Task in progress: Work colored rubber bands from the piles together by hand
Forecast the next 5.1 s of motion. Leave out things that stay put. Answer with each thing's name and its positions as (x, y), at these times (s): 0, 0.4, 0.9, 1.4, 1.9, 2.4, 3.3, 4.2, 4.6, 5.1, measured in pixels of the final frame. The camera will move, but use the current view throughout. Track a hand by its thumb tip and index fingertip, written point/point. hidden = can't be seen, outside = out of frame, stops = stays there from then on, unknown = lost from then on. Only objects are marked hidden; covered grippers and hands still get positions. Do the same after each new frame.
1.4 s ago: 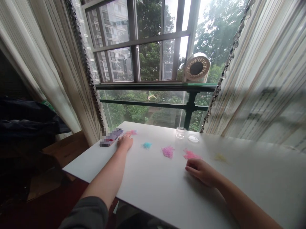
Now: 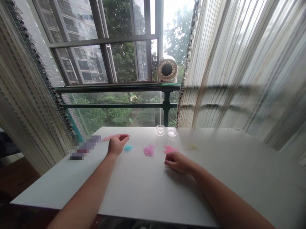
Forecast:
small yellow rubber band: (129, 137) (161, 144) (165, 158) stops
left hand: (129, 138)/(128, 137) (161, 146)/(159, 141) (166, 160)/(166, 157) stops
right hand: (166, 164)/(168, 165) (166, 163)/(168, 165) (165, 161)/(168, 161) (166, 159)/(169, 161) (166, 159)/(168, 160) (167, 157)/(168, 158) (168, 159)/(169, 157) (167, 159)/(169, 160) stops

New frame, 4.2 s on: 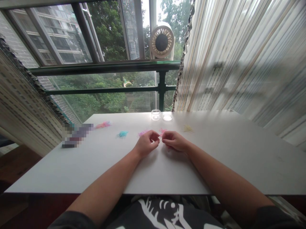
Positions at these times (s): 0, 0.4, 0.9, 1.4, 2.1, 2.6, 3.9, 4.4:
small yellow rubber band: (161, 139) (161, 139) (161, 140) (161, 139) (160, 140) (161, 139) (163, 140) (179, 129)
right hand: (162, 142)/(164, 142) (162, 142)/(163, 141) (161, 143)/(164, 143) (163, 142)/(165, 142) (162, 143)/(163, 143) (163, 142)/(165, 142) (164, 142)/(165, 141) (180, 130)/(179, 132)

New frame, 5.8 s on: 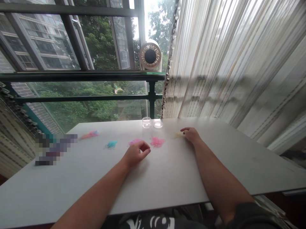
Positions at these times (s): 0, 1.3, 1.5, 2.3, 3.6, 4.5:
left hand: (149, 150)/(149, 151) (100, 142)/(98, 140) (105, 138)/(101, 136) (96, 139)/(97, 138) (97, 138)/(98, 140) (103, 134)/(103, 139)
right hand: (185, 132)/(180, 132) (150, 158)/(160, 156) stops

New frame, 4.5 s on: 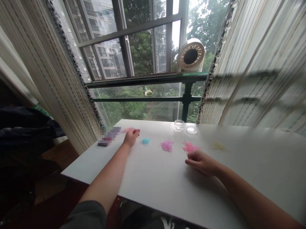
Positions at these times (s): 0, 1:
small pink rubber band: (139, 131) (184, 154)
left hand: (140, 130)/(139, 134) (184, 155)/(184, 154)
right hand: (185, 162)/(196, 164) (185, 156)/(188, 158)

